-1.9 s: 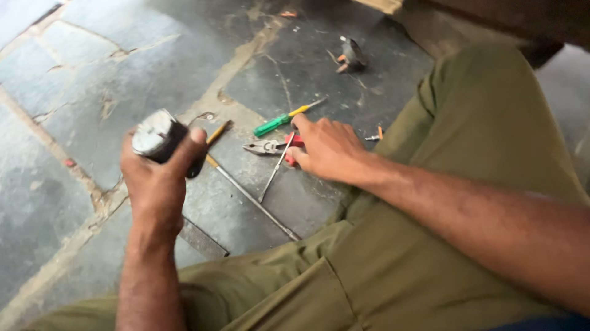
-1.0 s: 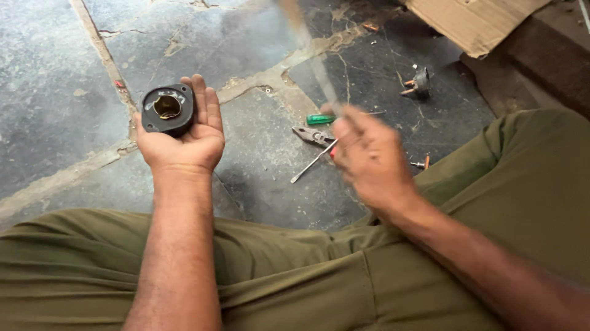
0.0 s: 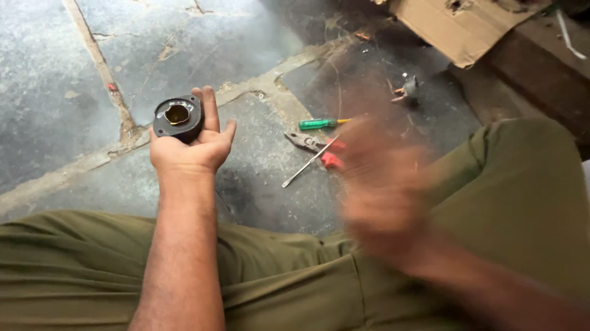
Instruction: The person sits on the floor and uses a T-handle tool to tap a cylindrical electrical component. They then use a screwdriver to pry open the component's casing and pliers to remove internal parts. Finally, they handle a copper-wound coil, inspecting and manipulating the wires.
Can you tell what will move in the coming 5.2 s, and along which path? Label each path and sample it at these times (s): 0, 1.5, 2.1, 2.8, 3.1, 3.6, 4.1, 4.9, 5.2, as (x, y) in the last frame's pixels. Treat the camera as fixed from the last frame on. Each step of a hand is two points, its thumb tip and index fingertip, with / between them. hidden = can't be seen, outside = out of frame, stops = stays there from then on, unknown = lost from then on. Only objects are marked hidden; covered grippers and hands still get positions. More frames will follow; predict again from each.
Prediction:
black cylindrical solenoid with metal end plate: (179, 119) (181, 119) (180, 132) (176, 134) (167, 94) (155, 81) (164, 97) (184, 90) (191, 128)
T-handle wrench with yellow crossbar: hidden hidden (240, 152) (249, 125) (334, 76) (340, 110) (344, 125) (344, 133) (339, 78)
left hand: (156, 125)/(182, 94) (159, 138)/(181, 104) (159, 137)/(177, 100) (152, 146)/(170, 104) (122, 99)/(165, 57) (98, 73)/(157, 52) (171, 70)/(155, 64) (228, 82)/(183, 79) (150, 126)/(176, 103)
right hand: (308, 164)/(289, 134) (307, 177)/(293, 144) (290, 189)/(282, 164) (299, 151)/(292, 126) (356, 135)/(334, 137) (357, 139)/(336, 148) (352, 149)/(336, 155) (350, 151)/(335, 158) (360, 133)/(337, 128)

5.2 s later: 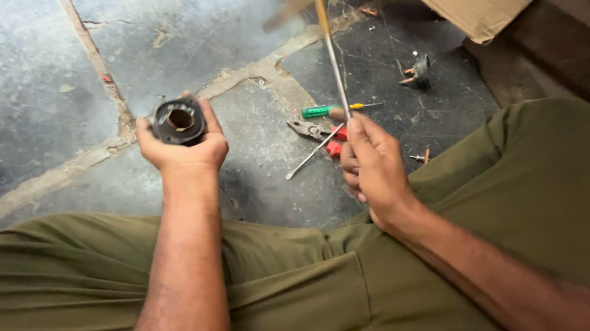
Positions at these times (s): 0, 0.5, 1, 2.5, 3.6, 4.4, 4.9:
black cylindrical solenoid with metal end plate: (180, 121) (150, 116) (228, 131) (206, 85) (183, 80) (182, 80) (188, 85)
T-handle wrench with yellow crossbar: (336, 69) (227, 144) (280, 147) (263, 119) hidden hidden hidden
left hand: (134, 120)/(163, 94) (101, 128)/(142, 80) (213, 125)/(246, 120) (251, 91)/(190, 63) (230, 76)/(163, 69) (231, 81)/(159, 70) (235, 87)/(164, 76)
right hand: (357, 128)/(333, 123) (290, 189)/(277, 164) (312, 179)/(307, 163) (309, 175)/(303, 165) (362, 116)/(359, 88) (353, 118)/(344, 96) (370, 117)/(363, 78)

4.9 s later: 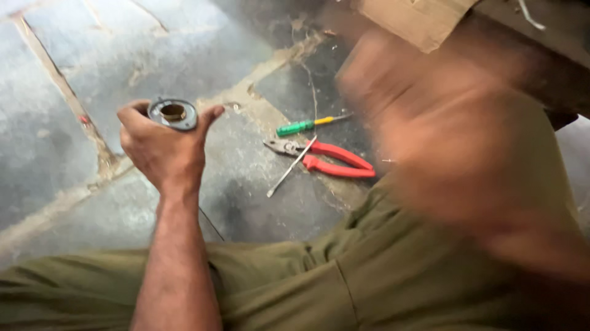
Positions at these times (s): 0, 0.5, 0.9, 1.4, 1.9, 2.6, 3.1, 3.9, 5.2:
black cylindrical solenoid with metal end plate: (172, 115) (173, 119) (169, 123) (169, 122) (171, 126) (175, 115) (168, 134) (163, 142) (254, 166)
T-handle wrench with yellow crossbar: hidden hidden (232, 94) (237, 117) (245, 100) (311, 64) (349, 43) (320, 120) (329, 118)
green and yellow screwdriver: (310, 124) (310, 124) (310, 124) (310, 124) (310, 124) (310, 124) (310, 124) (310, 124) (309, 143)
left hand: (219, 113)/(148, 109) (218, 116)/(146, 113) (218, 114)/(146, 108) (217, 112)/(144, 105) (216, 116)/(149, 110) (220, 112)/(150, 104) (128, 96)/(158, 109) (109, 156)/(166, 123) (242, 132)/(262, 152)
right hand: (345, 126)/(335, 92) (332, 127)/(321, 92) (310, 154)/(296, 120) (316, 167)/(300, 133) (321, 173)/(306, 136) (331, 136)/(318, 93) (346, 75)/(338, 47) (320, 140)/(322, 150) (300, 151)/(300, 138)

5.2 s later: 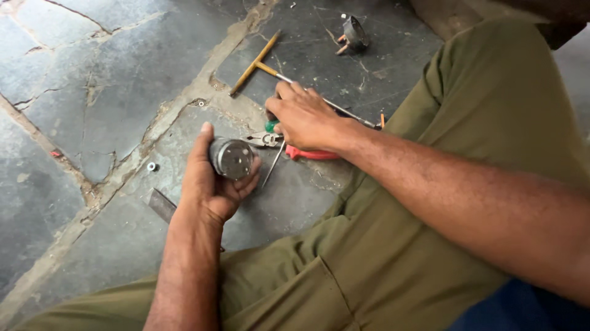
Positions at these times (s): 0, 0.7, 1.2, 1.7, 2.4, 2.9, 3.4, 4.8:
black cylindrical solenoid with metal end plate: (231, 158) (238, 160) (243, 166) (242, 153) (250, 155) (241, 151) (231, 139) (214, 133)
green and yellow screwdriver: (273, 126) (277, 96) (271, 99) (275, 144) (177, 211) (181, 217) (218, 182) (216, 159)
left hand: (208, 127)/(237, 141) (225, 135)/(247, 153) (227, 137)/(253, 163) (263, 169)/(230, 135) (272, 178)/(244, 144) (268, 169)/(236, 144) (254, 157)/(221, 132) (237, 151)/(215, 134)
right hand: (279, 130)/(275, 115) (255, 84)/(269, 56) (241, 79)/(247, 46) (255, 148)/(261, 123) (271, 152)/(287, 130) (274, 177)/(291, 161) (258, 156)/(272, 151) (289, 174)/(244, 146)

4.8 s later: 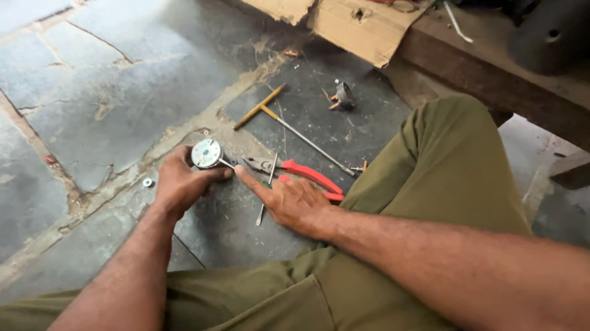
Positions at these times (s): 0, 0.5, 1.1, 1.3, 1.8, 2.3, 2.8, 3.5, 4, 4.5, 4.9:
black cylindrical solenoid with metal end plate: (207, 154) (209, 155) (209, 161) (210, 162) (222, 160) (228, 167) (226, 168) (231, 174) stops
green and yellow screwdriver: (231, 165) (231, 166) (231, 167) (233, 169) (237, 157) (243, 168) (242, 172) (266, 162) (268, 164) (270, 167) (283, 166)
left hand: (227, 173)/(207, 157) (230, 169)/(201, 152) (227, 176)/(201, 158) (228, 174)/(201, 156) (247, 165)/(220, 160) (248, 172)/(225, 162) (245, 178)/(219, 159) (252, 195)/(222, 169) (252, 201)/(234, 165) (249, 201)/(226, 164) (253, 194)/(219, 159)
right hand: (274, 199)/(237, 168) (234, 170)/(241, 160) (264, 199)/(241, 169) (267, 195)/(239, 166) (255, 171)/(242, 159) (273, 190)/(250, 169) (282, 203)/(249, 173) (269, 172)/(250, 162) (260, 180)/(255, 176) (273, 178)/(252, 175) (279, 176)/(262, 151)

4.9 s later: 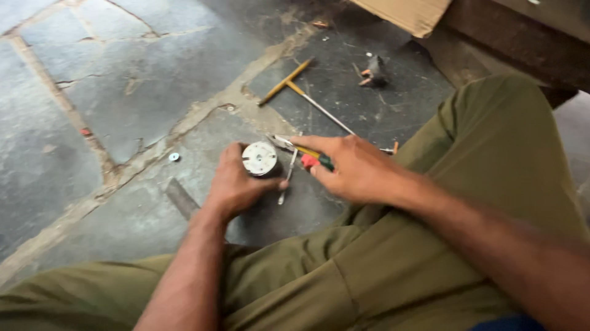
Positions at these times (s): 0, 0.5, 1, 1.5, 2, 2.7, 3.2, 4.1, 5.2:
green and yellow screwdriver: (315, 155) (319, 158) (295, 156) (301, 151) (307, 146) (295, 149) (287, 151) (302, 161) (296, 171)
left hand: (282, 181)/(248, 144) (286, 181)/(252, 134) (286, 177)/(260, 144) (285, 180)/(263, 148) (284, 183)/(260, 148) (283, 179)/(265, 145) (284, 174)/(257, 147) stops
right hand: (311, 167)/(294, 138) (312, 169)/(300, 142) (315, 176)/(300, 157) (290, 153)/(289, 146) (318, 153)/(293, 151) (283, 139)/(288, 134) (312, 159)/(291, 149) (309, 175)/(285, 156) (296, 180)/(293, 170)

